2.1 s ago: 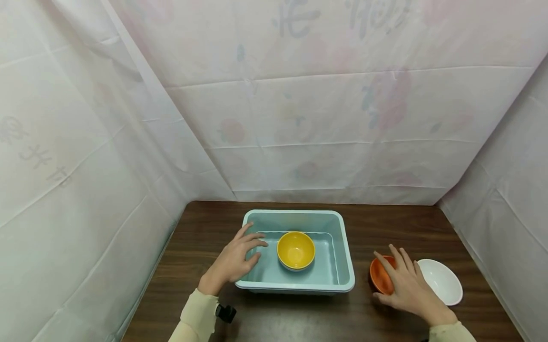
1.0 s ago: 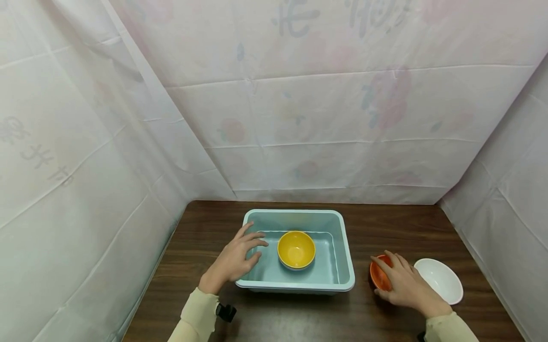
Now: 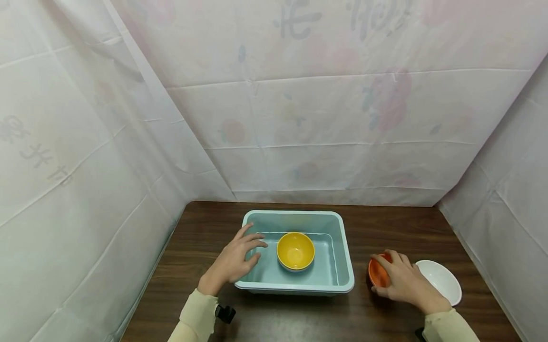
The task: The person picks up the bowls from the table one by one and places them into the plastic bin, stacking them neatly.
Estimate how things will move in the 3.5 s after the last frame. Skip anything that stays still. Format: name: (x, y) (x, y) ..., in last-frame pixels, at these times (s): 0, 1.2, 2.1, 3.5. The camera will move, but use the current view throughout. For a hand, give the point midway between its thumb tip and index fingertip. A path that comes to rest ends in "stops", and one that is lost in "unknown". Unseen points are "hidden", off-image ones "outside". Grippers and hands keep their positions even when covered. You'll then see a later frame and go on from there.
orange bowl: (388, 273) (387, 255) (372, 235) (325, 218)
right hand: (365, 275) (363, 254) (349, 236) (302, 221)

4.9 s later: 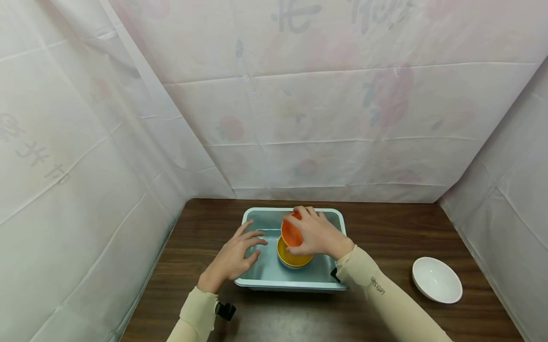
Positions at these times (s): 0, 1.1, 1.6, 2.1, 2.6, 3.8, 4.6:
orange bowl: (300, 231) (298, 240) (297, 243) stops
right hand: (277, 234) (277, 244) (276, 248) (275, 251) (274, 254) (275, 253) (280, 239)

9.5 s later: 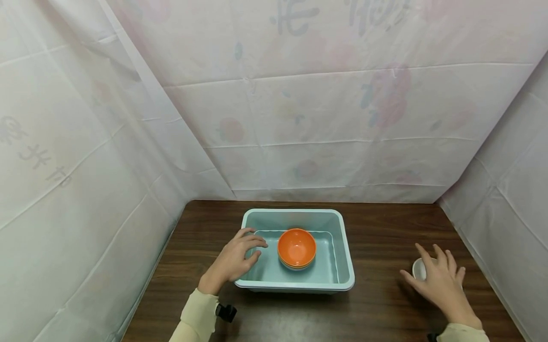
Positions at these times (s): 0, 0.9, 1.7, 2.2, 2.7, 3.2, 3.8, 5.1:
white bowl: (437, 279) (436, 279) (435, 278) (433, 277) (430, 274) (426, 270) (420, 261) (397, 239)
right hand: (404, 257) (413, 261) (411, 266) (409, 265) (404, 264) (401, 258) (395, 253) (371, 233)

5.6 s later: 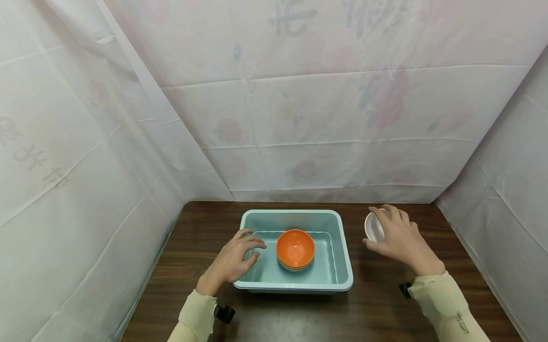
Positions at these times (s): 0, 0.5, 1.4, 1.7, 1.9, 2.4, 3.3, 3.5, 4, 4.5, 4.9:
white bowl: (386, 230) (371, 221) (346, 213) (337, 214) (331, 215) (316, 220) (301, 231) (299, 234) (296, 241) (295, 245) (295, 246)
right hand: (360, 224) (347, 218) (322, 212) (312, 214) (305, 216) (291, 221) (277, 236) (276, 239) (273, 247) (273, 252) (271, 253)

